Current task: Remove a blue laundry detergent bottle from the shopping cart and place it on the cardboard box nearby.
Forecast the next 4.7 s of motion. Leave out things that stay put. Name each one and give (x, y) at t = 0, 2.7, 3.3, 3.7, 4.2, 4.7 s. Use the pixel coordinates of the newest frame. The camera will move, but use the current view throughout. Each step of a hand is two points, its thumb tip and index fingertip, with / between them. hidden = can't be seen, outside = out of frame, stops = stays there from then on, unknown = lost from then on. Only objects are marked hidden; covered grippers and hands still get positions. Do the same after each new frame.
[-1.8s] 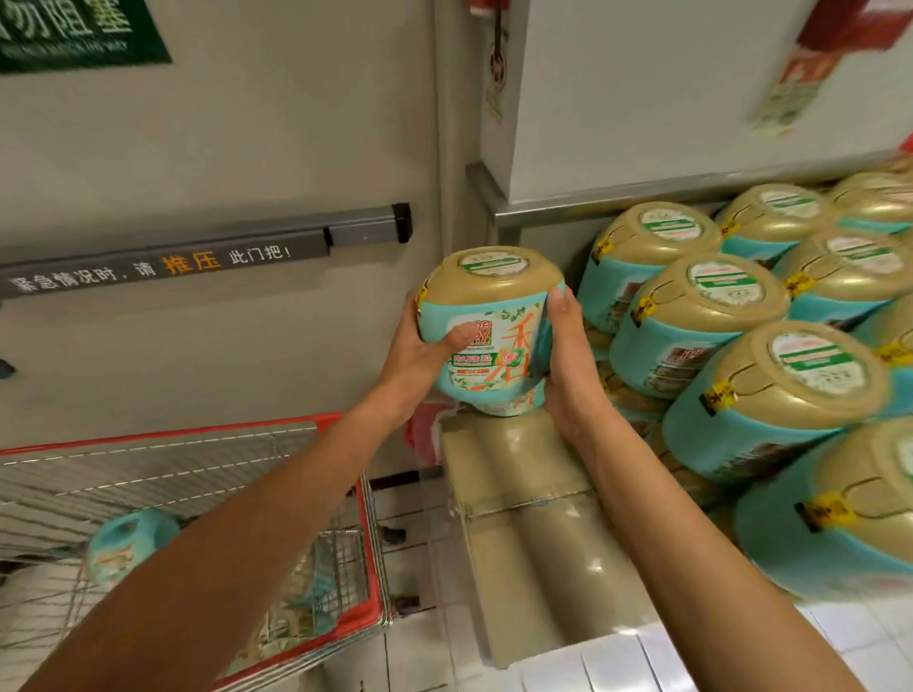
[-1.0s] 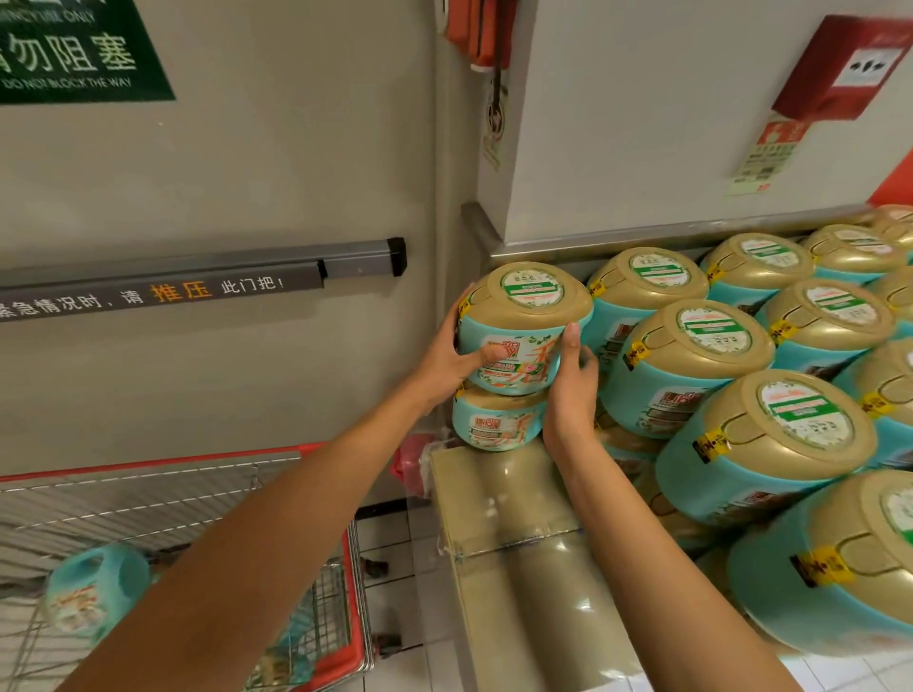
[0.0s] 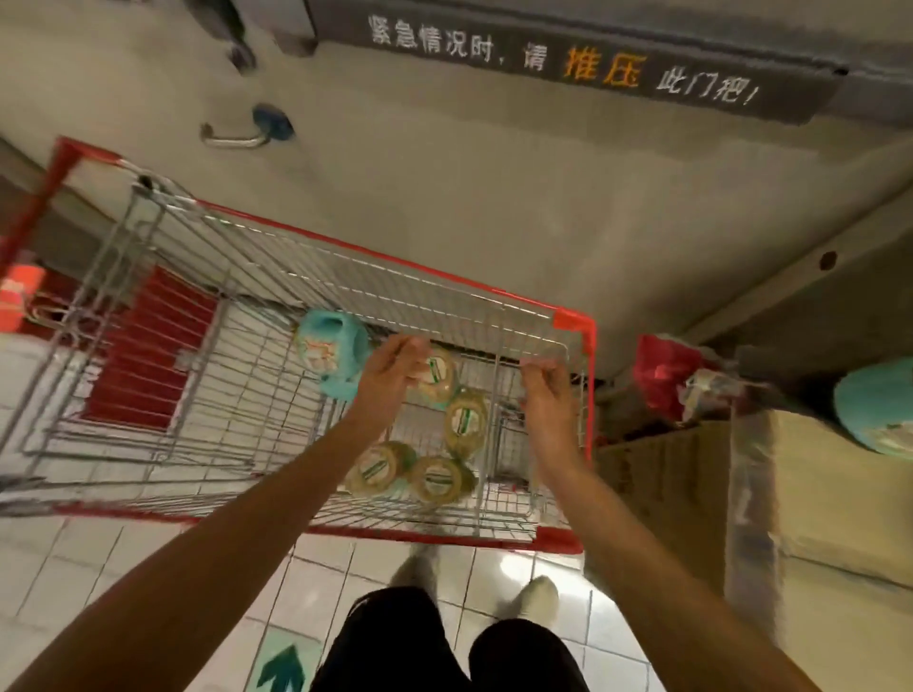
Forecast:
blue detergent bottle with gold lid: (434, 377) (374, 387) (441, 390) (610, 487) (873, 603) (902, 560)
left hand: (414, 346)/(426, 352) (340, 383)/(350, 328) (416, 363)/(425, 360) (618, 474)/(598, 458) outside/(871, 549) outside
right hand: (525, 373)/(528, 369) (390, 360)/(373, 375) (470, 387)/(458, 384) (676, 553)/(670, 486) outside outside

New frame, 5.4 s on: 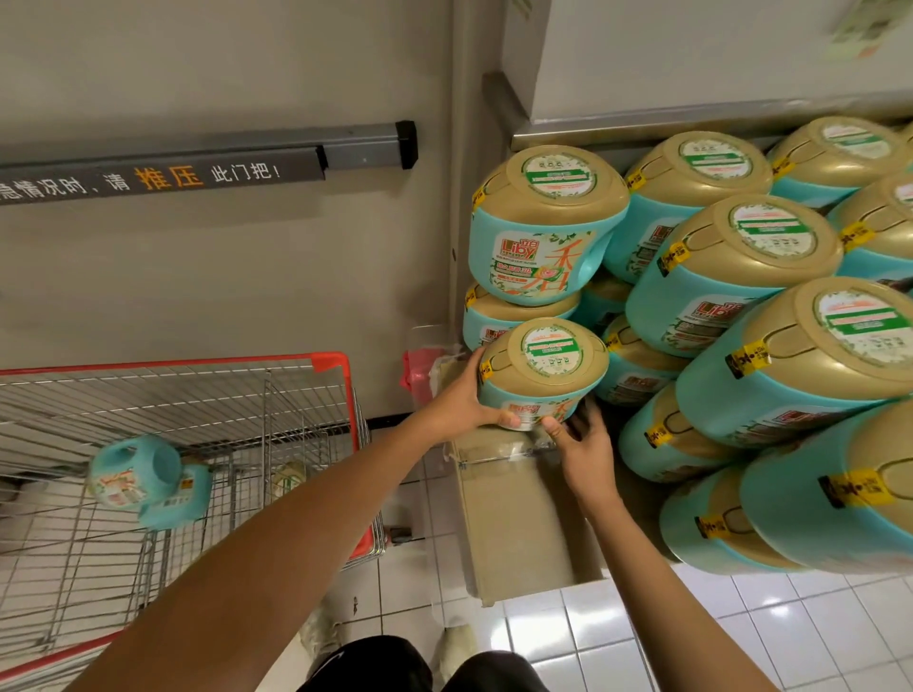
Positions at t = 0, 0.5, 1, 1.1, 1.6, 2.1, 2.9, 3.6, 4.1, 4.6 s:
blue detergent bottle with gold lid: (206, 579) (206, 579) (206, 579) (206, 579) (206, 579) (214, 571) (192, 560) (143, 495) (153, 470) (239, 479)
left hand: (516, 430)/(495, 348) (454, 439)/(448, 402) (194, 496)/(200, 489) (154, 511)/(161, 504) (110, 562)/(121, 562) (194, 604)/(188, 569) (179, 557)/(175, 554) (113, 472)/(122, 488) (53, 446)/(69, 467) (110, 468)/(187, 456)
right hand: (543, 421)/(573, 390) (499, 449)/(526, 433) (289, 477)/(291, 457) (257, 482)/(262, 464) (191, 509)/(201, 498) (231, 552)/(233, 531) (194, 536)/(195, 526) (107, 551)/(161, 481) (153, 500)/(169, 452) (234, 436)/(236, 452)

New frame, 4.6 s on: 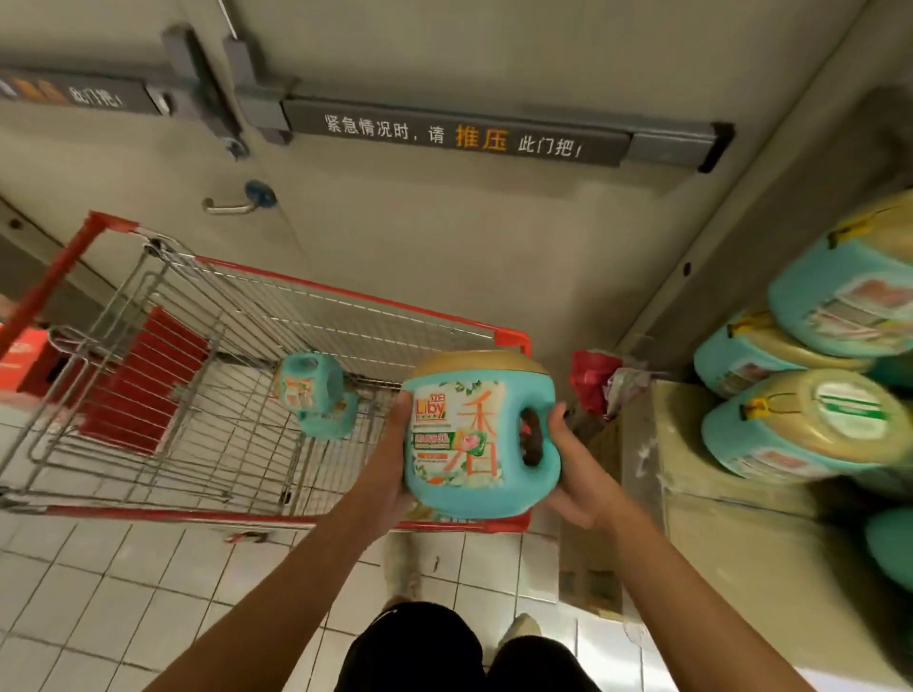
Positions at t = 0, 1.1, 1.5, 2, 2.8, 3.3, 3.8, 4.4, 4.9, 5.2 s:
blue detergent bottle with gold lid: (479, 434) (869, 411) (912, 397) outside (890, 365) stops
left hand: (409, 393)/(454, 401) (904, 481)/(845, 354) outside/(882, 337) outside/(892, 322) (673, 414)/(671, 382) (423, 394)/(427, 381) (249, 412)/(259, 403) (277, 397)/(286, 406) (281, 394)/(298, 392) (281, 388)/(300, 391)
right hand: (536, 403)/(491, 411) outside outside outside (755, 463)/(775, 439) (508, 394)/(505, 382) (348, 376)/(341, 379) (326, 371)/(328, 378) (311, 359)/(329, 363) (314, 363)/(328, 365)

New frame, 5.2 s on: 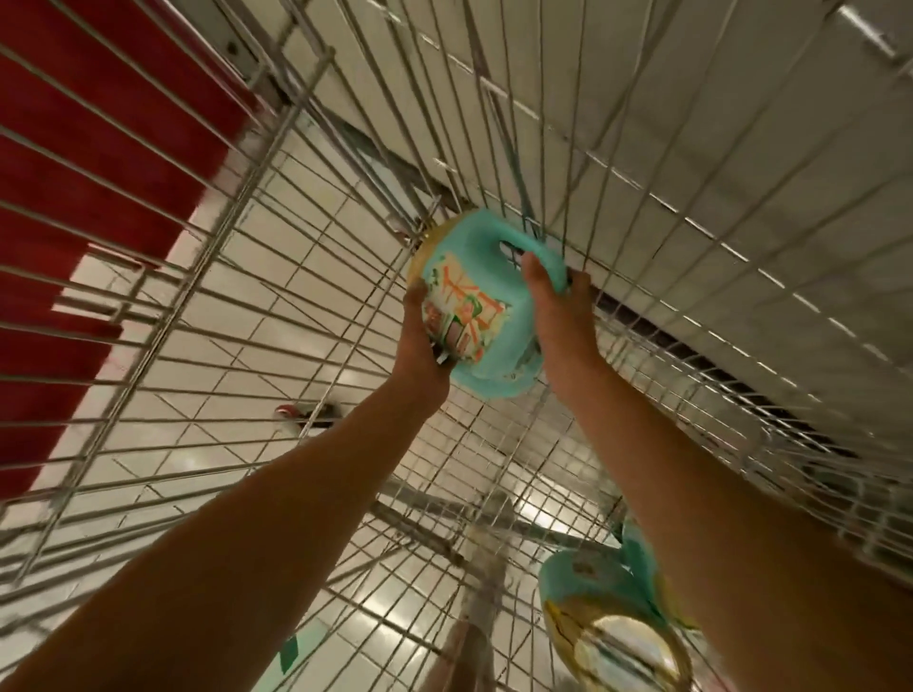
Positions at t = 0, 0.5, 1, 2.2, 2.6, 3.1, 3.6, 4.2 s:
blue detergent bottle with gold lid: (485, 293) (528, 347) hidden hidden hidden hidden hidden hidden
left hand: (425, 285)/(456, 296) (493, 268)/(515, 311) unknown
right hand: (525, 259)/(544, 267) (616, 368)/(604, 347) unknown

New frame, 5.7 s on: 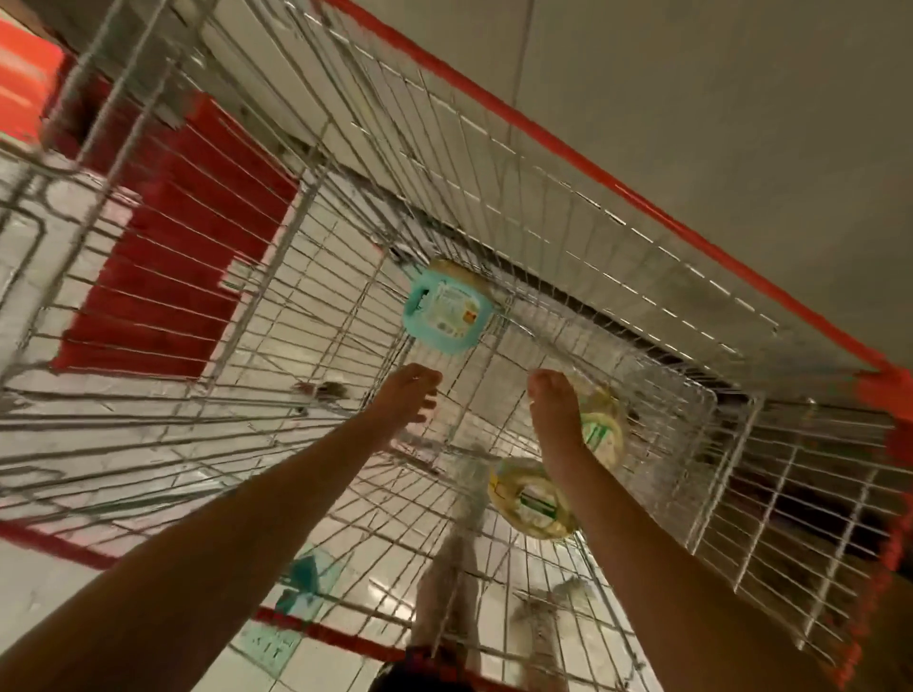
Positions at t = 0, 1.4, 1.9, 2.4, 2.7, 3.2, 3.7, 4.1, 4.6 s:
blue detergent bottle with gold lid: (448, 307) (465, 335) (511, 399) (757, 653) outside outside outside outside outside
left hand: (435, 378)/(438, 383) (437, 301)/(472, 325) unknown
right hand: (533, 378)/(527, 378) (470, 317)/(486, 325) (638, 404)/(637, 383) outside outside unknown

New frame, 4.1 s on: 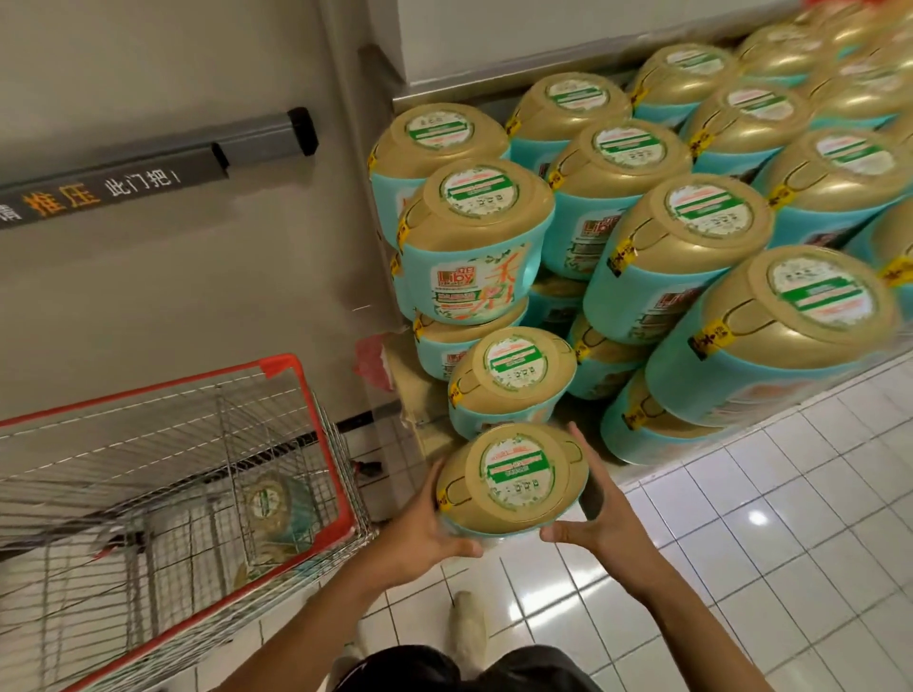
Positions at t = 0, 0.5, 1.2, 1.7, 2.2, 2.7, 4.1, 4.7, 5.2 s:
blue detergent bottle with gold lid: (512, 481) (542, 465) (563, 452) (602, 448) (602, 448) hidden hidden hidden hidden
blue detergent bottle with gold lid: (278, 508) (278, 508) (278, 508) (278, 508) (278, 508) (278, 508) (280, 505) (183, 516) (55, 561)
left hand: (488, 552)/(467, 451) (523, 534)/(500, 437) (537, 524)/(497, 449) (348, 531)/(350, 514) (97, 615)/(90, 601) (78, 567)/(80, 561) (232, 547)/(239, 552) (167, 559)/(148, 531) (6, 531)/(61, 544)
right hand: (532, 535)/(562, 429) (563, 502)/(592, 465) (579, 510)/(584, 504) (394, 560)/(385, 560) (217, 519)/(219, 523) (147, 482)/(154, 484) (251, 508)/(271, 501) (151, 501)/(192, 505) (16, 537)/(26, 555)

